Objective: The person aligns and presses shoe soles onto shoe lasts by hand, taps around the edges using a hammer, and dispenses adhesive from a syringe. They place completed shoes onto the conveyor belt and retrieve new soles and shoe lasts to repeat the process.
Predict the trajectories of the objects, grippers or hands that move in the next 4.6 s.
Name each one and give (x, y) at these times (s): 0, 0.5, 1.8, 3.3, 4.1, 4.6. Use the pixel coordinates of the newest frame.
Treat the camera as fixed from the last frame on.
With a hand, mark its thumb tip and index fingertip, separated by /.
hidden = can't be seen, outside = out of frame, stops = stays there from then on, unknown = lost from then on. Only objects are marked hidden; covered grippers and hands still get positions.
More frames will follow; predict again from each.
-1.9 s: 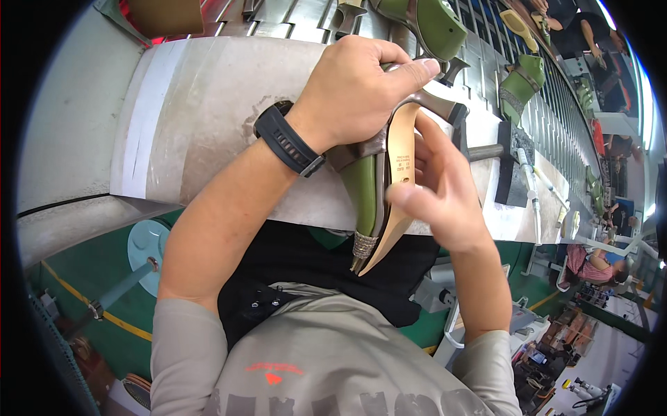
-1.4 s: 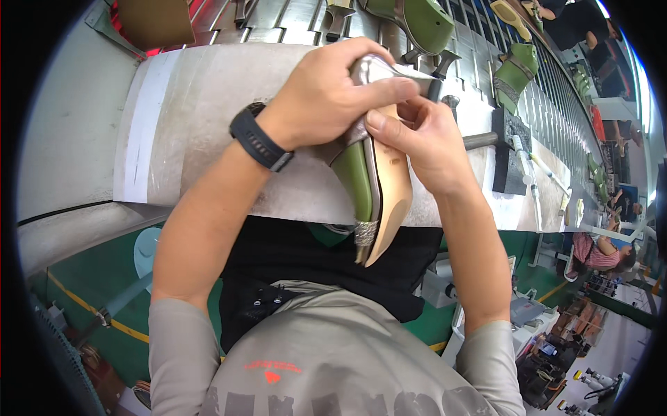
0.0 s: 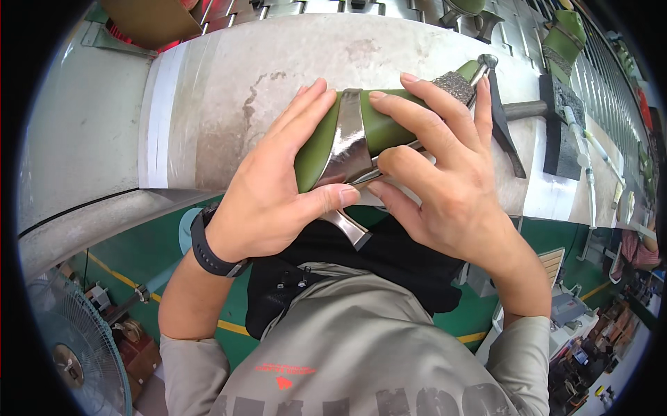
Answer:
green last with silver sandal and attached sole: (375, 130) (381, 127) (403, 129) (410, 135) (392, 140) (400, 138)
cobbler's hammer: (502, 112) (502, 112) (500, 177) (496, 210) (421, 239) (476, 211)
left hand: (349, 190)/(330, 91) (360, 173)/(351, 78) (410, 163)/(449, 58) (407, 167)/(457, 66) (405, 142)/(410, 91) (427, 120)/(418, 83)
right hand: (388, 178)/(402, 171) (424, 160)/(412, 110) (495, 151)/(491, 115) (451, 188)/(464, 155) (391, 236)/(401, 196) (412, 211)/(415, 171)

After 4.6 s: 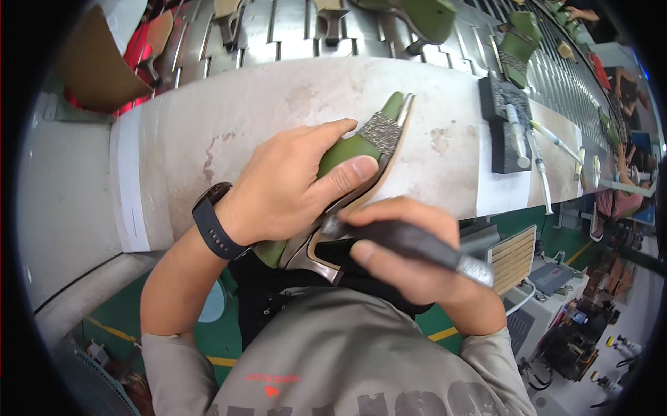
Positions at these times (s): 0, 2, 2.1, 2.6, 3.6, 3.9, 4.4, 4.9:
green last with silver sandal and attached sole: (339, 182) (295, 269) (296, 268) (261, 196) (261, 189) (268, 192) stops
cobbler's hammer: (412, 244) (573, 387) (535, 405) (398, 292) (374, 328) (382, 353) (393, 246) (324, 123)
left hand: (360, 163)/(350, 122) (390, 279)/(477, 265) (388, 307)/(419, 282) (313, 242)/(293, 229) (311, 247)/(304, 235) (310, 240)/(305, 230) (314, 248)/(309, 238) (319, 253)/(312, 246)
right hand: (359, 248)/(355, 214) outside/(546, 311) (451, 411)/(477, 352) (360, 282)/(359, 254) (337, 300)/(328, 287) (346, 336)/(336, 319) (359, 261)/(352, 225) (292, 140)/(298, 124)

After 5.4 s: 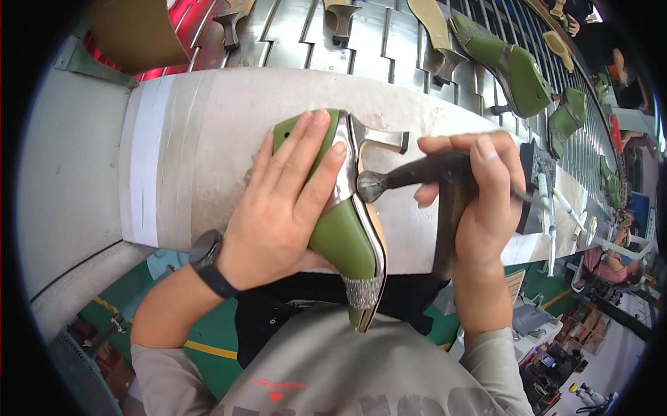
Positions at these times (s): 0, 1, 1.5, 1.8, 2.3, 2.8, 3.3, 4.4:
green last with silver sandal and attached sole: (333, 208) (330, 213) (329, 209) (328, 214) (324, 215) (334, 211) (291, 202) outside
cobbler's hammer: (450, 175) (443, 181) (452, 224) (428, 222) (400, 246) (471, 203) (452, 171) (452, 171)
tan sole with silver heel: (435, 34) (435, 34) (435, 34) (435, 34) (435, 34) (435, 34) (435, 34) (429, 10)
left hand: (336, 242)/(346, 140) (338, 240)/(343, 134) (352, 111)/(355, 109) (353, 113)/(354, 111) (351, 113)/(351, 109) (352, 139)/(344, 106) (262, 231)/(259, 172) (254, 196)/(235, 140)
right hand: (481, 132)/(458, 141) (433, 155)/(422, 176) (411, 214)/(425, 171) (384, 202)/(398, 160) (388, 210)/(374, 161) (467, 192)/(475, 158) (310, 276)/(339, 185) (435, 27)/(445, 23)

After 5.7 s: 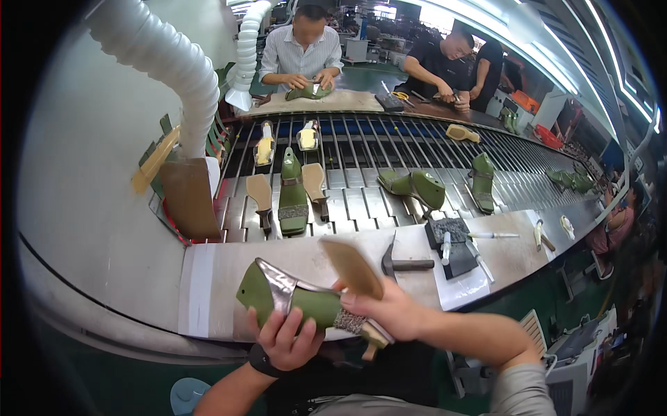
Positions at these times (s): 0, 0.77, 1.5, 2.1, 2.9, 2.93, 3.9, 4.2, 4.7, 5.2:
green last with sandal upper and glued underside: (307, 304) (235, 279) (246, 267) (237, 276) (289, 294) (292, 294) (307, 316) (302, 320) (318, 317) (324, 304)
tan sole with silver heel: (356, 279) (339, 255) (331, 250) (363, 315) (371, 329) (366, 327) (307, 341) (304, 341) (316, 333) (329, 302)
left hand: (322, 322)/(308, 309) (229, 296)/(219, 250) (241, 284)/(241, 240) (210, 278)/(229, 241) (248, 274)/(260, 226) (256, 270)/(264, 227) (298, 379)/(306, 286) (284, 355)/(305, 285) (308, 344)/(317, 279) (257, 244)/(319, 231)
right hand: (342, 291)/(337, 279) (348, 227)/(352, 220) (333, 261)/(337, 268) (396, 361)/(394, 343) (368, 349)/(349, 343) (360, 351)/(342, 342) (316, 362)/(323, 376) (315, 361)/(322, 375) (326, 354)/(319, 363) (343, 303)/(324, 304)

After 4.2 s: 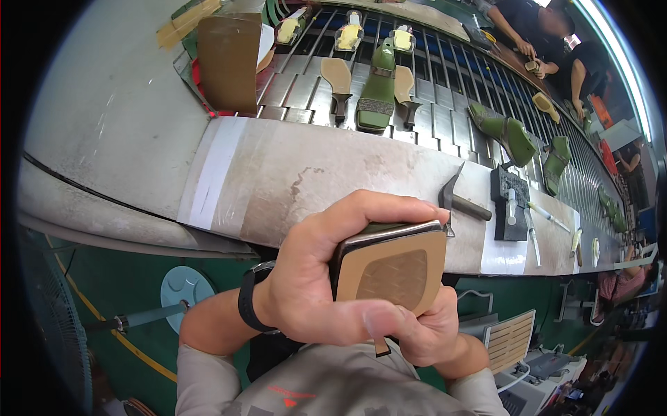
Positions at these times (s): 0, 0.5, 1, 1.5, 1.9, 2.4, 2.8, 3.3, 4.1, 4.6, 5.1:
green last with sandal upper and glued underside: (360, 237) (369, 238) (375, 226) (385, 232) (362, 208) (311, 255) (301, 243) (315, 225) (338, 199) (349, 196) (337, 220)
tan sole with silver heel: (392, 281) (408, 271) (428, 232) (436, 218) (396, 258) (323, 309) (279, 283) (287, 269) (319, 243) (336, 242) (361, 240)
left hand: (399, 316)/(417, 202) (408, 290)/(432, 198) (379, 121)/(445, 137) (410, 160)/(433, 121) (356, 222)/(378, 172) (303, 272)/(271, 247) (261, 223)/(250, 199) (265, 220)/(254, 200) (296, 225)/(297, 207) (309, 218)/(307, 202) (378, 172)/(384, 150)
right hand: (380, 304)/(379, 321) (400, 298)/(383, 306) (440, 237)/(406, 229) (448, 213)/(417, 202) (421, 263)/(394, 255) (338, 314)/(362, 325) (307, 302)/(320, 293) (313, 273)/(331, 273) (328, 243)/(338, 234) (370, 242)/(374, 235) (413, 221)/(431, 174)

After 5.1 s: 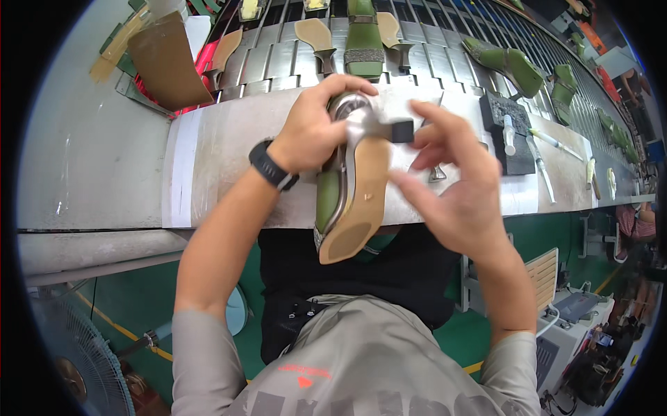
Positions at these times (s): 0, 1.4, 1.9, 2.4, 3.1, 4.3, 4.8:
green last with sandal upper and glued underside: (336, 177) (309, 187) (323, 168) (307, 174) (325, 175) (306, 150) (306, 163)
tan sole with silver heel: (365, 192) (334, 199) (348, 166) (332, 174) (356, 177) (323, 168) (319, 193)
left hand: (368, 117)/(370, 94) (295, 91)/(348, 121) (337, 62)/(351, 82) (332, 97)/(353, 90) (350, 81)/(354, 82) (307, 204)/(272, 149) (318, 209)/(299, 162)
right hand: (415, 160)/(423, 103) (343, 169)/(330, 140) (340, 103)/(342, 83) (333, 120)/(334, 105) (326, 127)/(337, 107) (331, 169)/(332, 122) (323, 190)/(311, 148)

